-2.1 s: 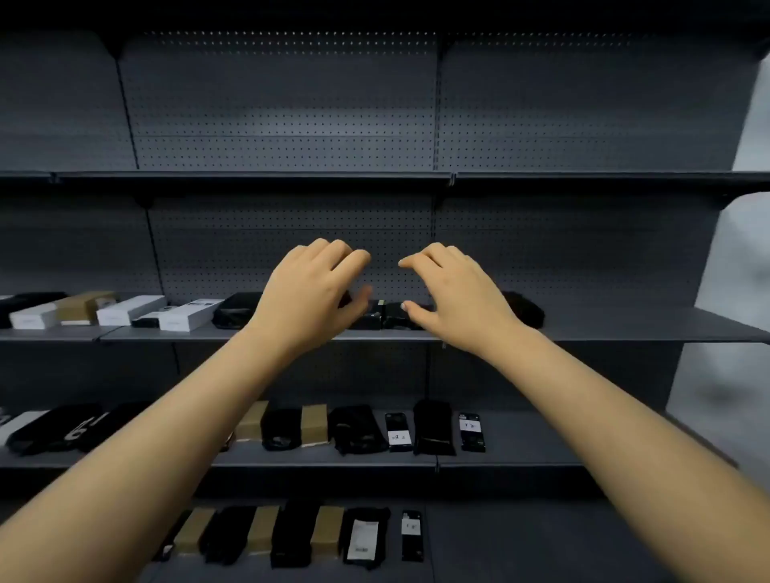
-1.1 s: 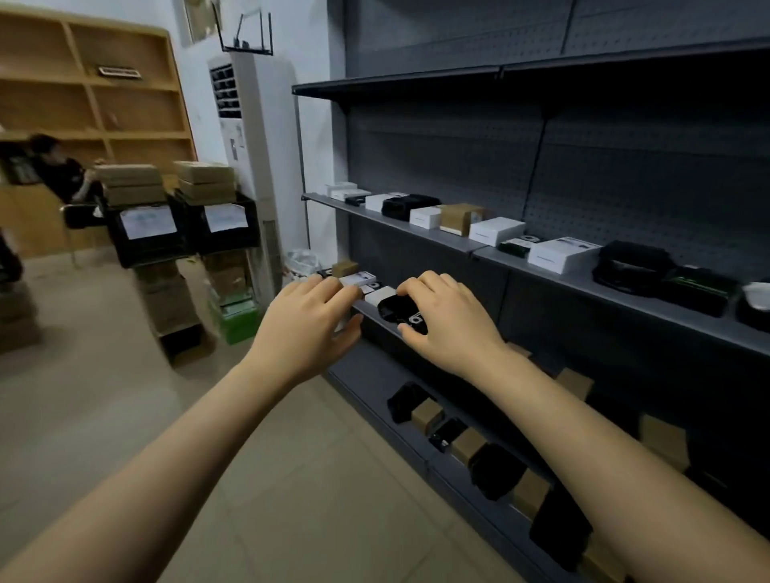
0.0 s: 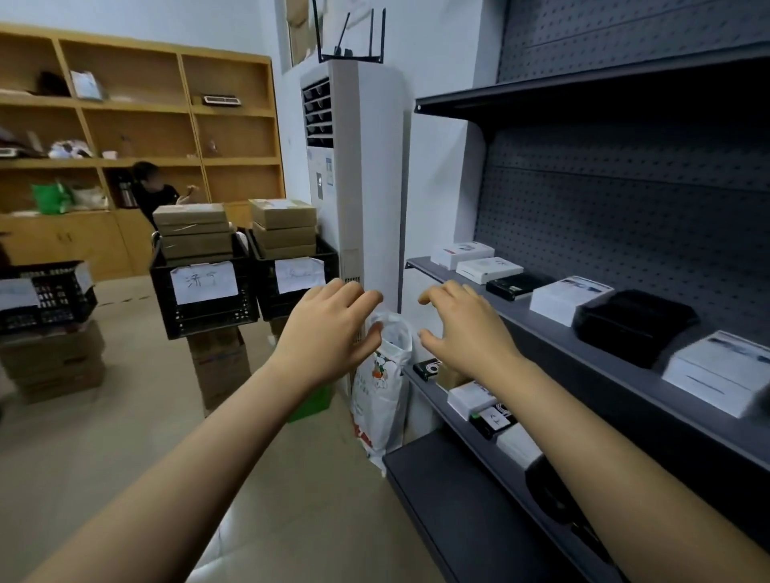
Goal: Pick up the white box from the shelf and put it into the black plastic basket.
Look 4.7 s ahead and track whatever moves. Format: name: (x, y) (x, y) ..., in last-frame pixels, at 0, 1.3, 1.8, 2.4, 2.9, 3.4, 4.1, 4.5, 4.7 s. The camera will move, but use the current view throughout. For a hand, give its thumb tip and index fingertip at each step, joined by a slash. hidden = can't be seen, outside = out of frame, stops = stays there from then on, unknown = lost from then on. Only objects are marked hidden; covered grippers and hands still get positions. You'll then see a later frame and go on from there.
white box with product picture and shipping label: (462, 254) (462, 260) (465, 259) (453, 253) (460, 257) (462, 263) (471, 226) (468, 234) (467, 238)
left hand: (377, 323)/(371, 306) (433, 249)/(439, 235) (434, 251)/(440, 246) (426, 232)/(436, 233) (434, 237)/(441, 235) (437, 243)/(436, 248) (434, 223)/(441, 213) stops
right hand: (420, 324)/(420, 296) (441, 256)/(463, 256) (442, 254)/(460, 246) (439, 244)/(446, 248) (436, 241)/(447, 241) (443, 246)/(462, 249) (437, 230)/(453, 218) (449, 226)/(456, 204) (446, 227)/(458, 208)

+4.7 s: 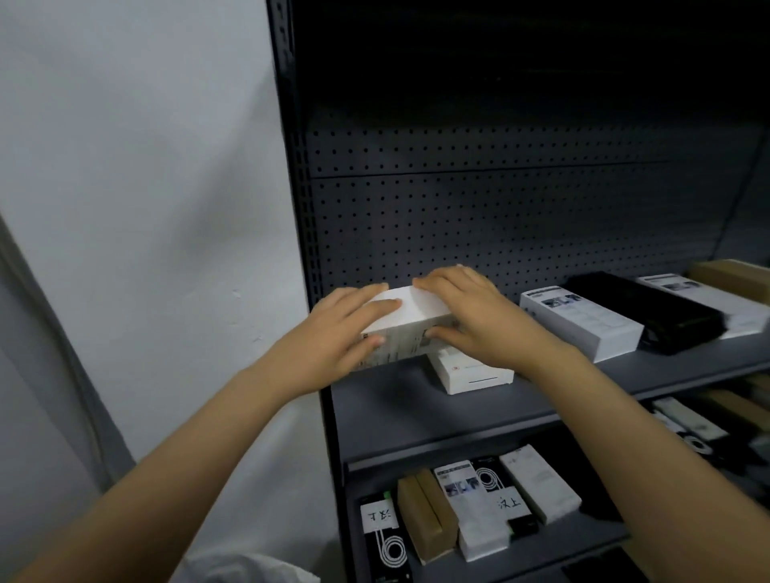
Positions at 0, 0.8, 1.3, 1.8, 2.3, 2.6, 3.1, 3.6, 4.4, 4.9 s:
white box with product picture and shipping label: (404, 322) (586, 318) outside outside outside outside outside outside outside outside
left hand: (383, 336)/(392, 299) (495, 344)/(488, 322) outside outside outside outside outside outside outside outside
right hand: (426, 328)/(416, 277) (623, 332)/(624, 314) outside outside outside outside outside outside outside outside

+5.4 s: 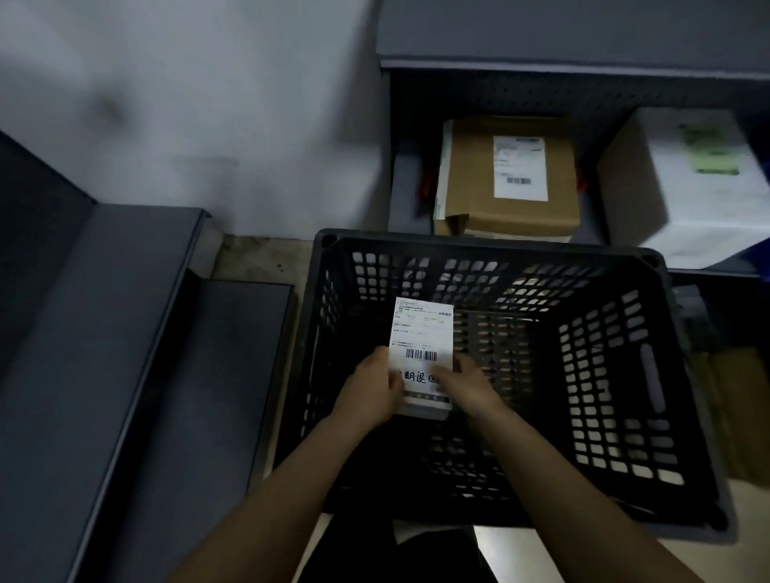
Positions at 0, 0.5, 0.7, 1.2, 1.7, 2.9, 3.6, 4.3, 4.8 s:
white box with product picture and shipping label: (421, 355) (388, 342) (378, 339) (370, 341) (370, 341) hidden hidden hidden hidden
left hand: (397, 370)/(394, 354) (372, 366)/(361, 344) (373, 367)/(350, 342) (393, 381)/(394, 372) (312, 476)/(299, 454) unknown
right hand: (429, 364)/(435, 360) (397, 373)/(398, 345) (391, 368)/(395, 339) (425, 366)/(422, 357) (356, 422)/(346, 416) unknown

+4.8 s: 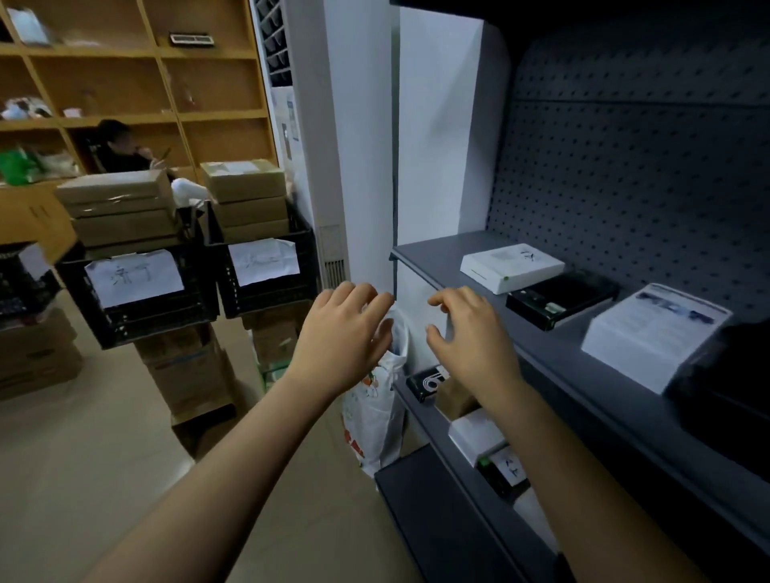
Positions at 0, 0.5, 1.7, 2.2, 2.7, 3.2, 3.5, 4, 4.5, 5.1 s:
flat white box with handwriting and shipping label: (511, 267) (511, 267) (495, 246) (474, 244) (488, 221) (492, 210) (487, 228) (520, 241) (569, 327) hidden
left hand: (386, 324)/(381, 306) (438, 257)/(441, 249) (461, 247)/(477, 242) (445, 228)/(456, 234) (443, 233)/(452, 212) (454, 214)/(467, 194) (455, 214)/(474, 203) (459, 220)/(470, 211) (490, 282)/(510, 279) outside
right hand: (432, 326)/(431, 305) (474, 255)/(481, 243) (479, 249)/(502, 226) (472, 246)/(489, 245) (465, 241)/(496, 222) (476, 218)/(490, 197) (488, 227)/(498, 199) (500, 230)/(517, 236) (531, 314)/(555, 330) unknown

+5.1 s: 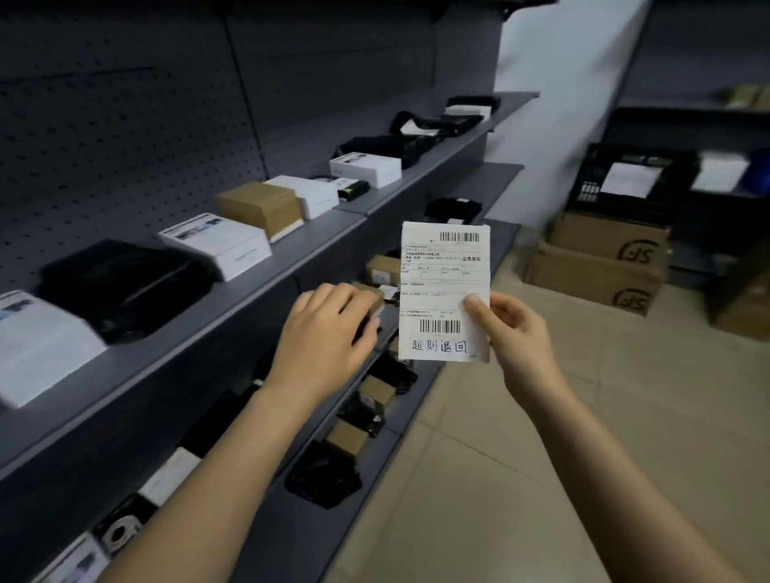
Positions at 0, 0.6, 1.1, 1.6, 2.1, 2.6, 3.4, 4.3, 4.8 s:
flat white box with handwriting and shipping label: (444, 291) (592, 233) (630, 175) (670, 149) (675, 140) (661, 123) (631, 167) (604, 196) (610, 182)
left hand: (370, 322)/(367, 306) (540, 242)/(536, 237) (588, 178)/(586, 177) (638, 151)/(635, 150) (641, 145)/(643, 140) (629, 131)/(631, 127) (614, 165)/(614, 162) (593, 195)/(596, 193) (605, 174)/(606, 168)
right hand: (470, 300)/(468, 297) (611, 240)/(610, 241) (644, 178)/(645, 182) (682, 150)/(682, 155) (685, 142)/(684, 146) (668, 123)/(668, 128) (636, 165)/(638, 171) (610, 197)/(611, 201) (622, 167)/(621, 166)

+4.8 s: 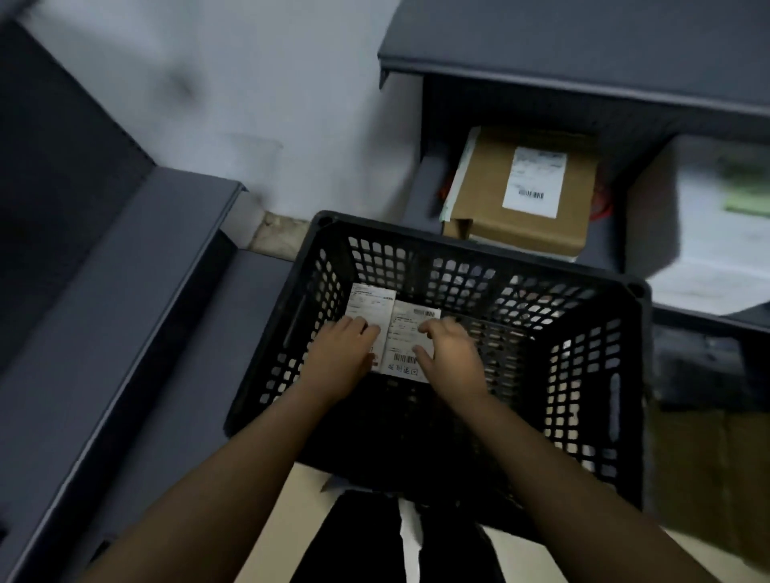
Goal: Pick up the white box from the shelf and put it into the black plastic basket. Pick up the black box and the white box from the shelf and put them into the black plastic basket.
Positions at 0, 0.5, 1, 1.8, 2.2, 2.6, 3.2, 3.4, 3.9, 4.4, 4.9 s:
left hand: (362, 374)/(367, 345) outside/(99, 567) unknown
right hand: (414, 346)/(420, 329) (173, 538)/(158, 514) unknown

